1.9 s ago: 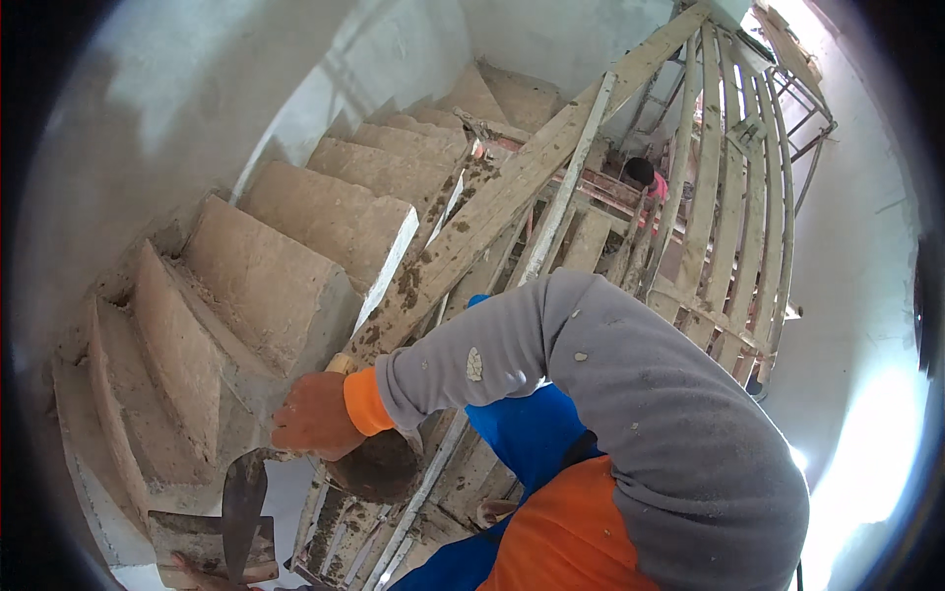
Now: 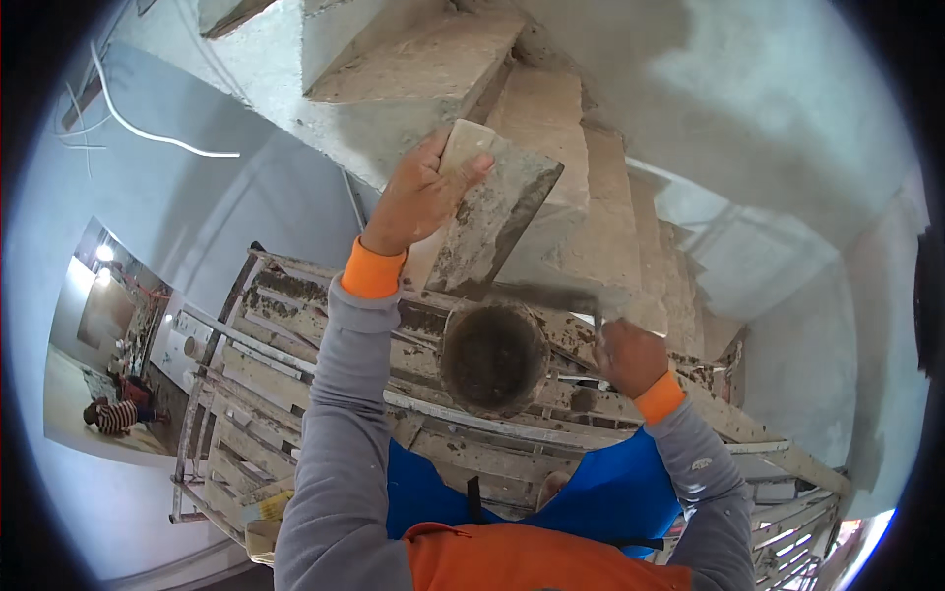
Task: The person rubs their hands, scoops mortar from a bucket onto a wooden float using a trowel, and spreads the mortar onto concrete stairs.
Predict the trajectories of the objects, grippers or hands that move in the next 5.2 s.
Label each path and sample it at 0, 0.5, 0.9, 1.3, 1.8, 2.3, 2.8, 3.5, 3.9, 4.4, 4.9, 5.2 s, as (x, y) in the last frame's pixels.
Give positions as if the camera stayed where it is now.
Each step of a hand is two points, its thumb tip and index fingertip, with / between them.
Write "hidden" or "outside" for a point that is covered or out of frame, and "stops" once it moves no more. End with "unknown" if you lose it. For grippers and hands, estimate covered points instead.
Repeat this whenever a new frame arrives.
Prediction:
pointed steel trowel with wooden handle: (573, 303) (541, 325) (607, 259) (643, 257) (665, 261) (670, 257) (674, 256) (611, 270) (568, 253) (556, 254) (569, 250) (573, 251)
rectangular wooden mortar float: (487, 214) (415, 181) (438, 184) (549, 240) (591, 244) (612, 246) (592, 216) (335, 110) (299, 124) (300, 120) stops
left hand: (486, 153)/(481, 144) (374, 110)/(387, 111) (402, 124)/(410, 122) (525, 183)/(520, 178) (552, 247)/(600, 242) (581, 261)/(610, 259) (573, 224)/(572, 201) (302, 124)/(327, 91) (293, 117)/(298, 98) (257, 133)/(236, 108) (307, 116)/(276, 87) (309, 115)/(272, 89)
right hand: (601, 339)/(610, 327) (581, 364)/(584, 344) (588, 324)/(598, 317) (598, 307)/(612, 293) (629, 312)/(630, 295) (632, 308)/(627, 298) (638, 297)/(634, 300) (584, 312)/(591, 307) (541, 315)/(563, 290) (529, 321)/(542, 307) (542, 316)/(557, 302) (544, 317)/(558, 309)

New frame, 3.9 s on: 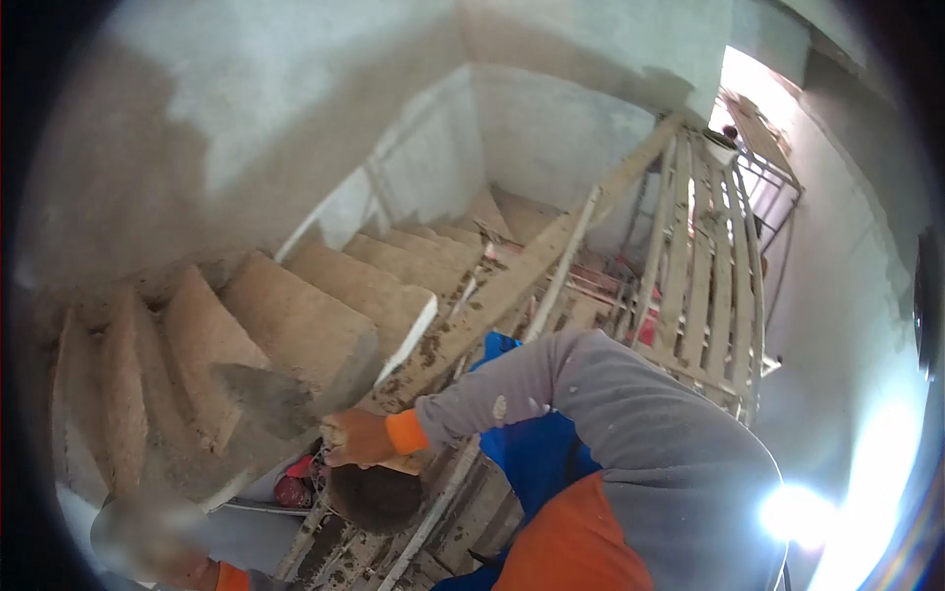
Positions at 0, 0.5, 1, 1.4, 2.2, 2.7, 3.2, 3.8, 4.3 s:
rectangular wooden mortar float: (148, 544) (145, 543) (141, 541) (141, 541) (128, 540) (135, 534) stops
left hand: (141, 547)/(130, 532) (148, 571)/(128, 572) (142, 540)/(119, 545) (142, 536)/(120, 547) (141, 544)/(123, 564) (132, 574)/(114, 545) (131, 569)/(114, 536) (138, 548)/(119, 531) (135, 558)/(117, 537)
right hand: (325, 461)/(323, 421) (329, 471)/(329, 448) (329, 458)/(329, 434) (330, 457)/(332, 437) (325, 458)/(326, 434) (326, 458)/(325, 434) (325, 458)/(323, 433) (326, 457)/(324, 432) (326, 459)/(325, 440)

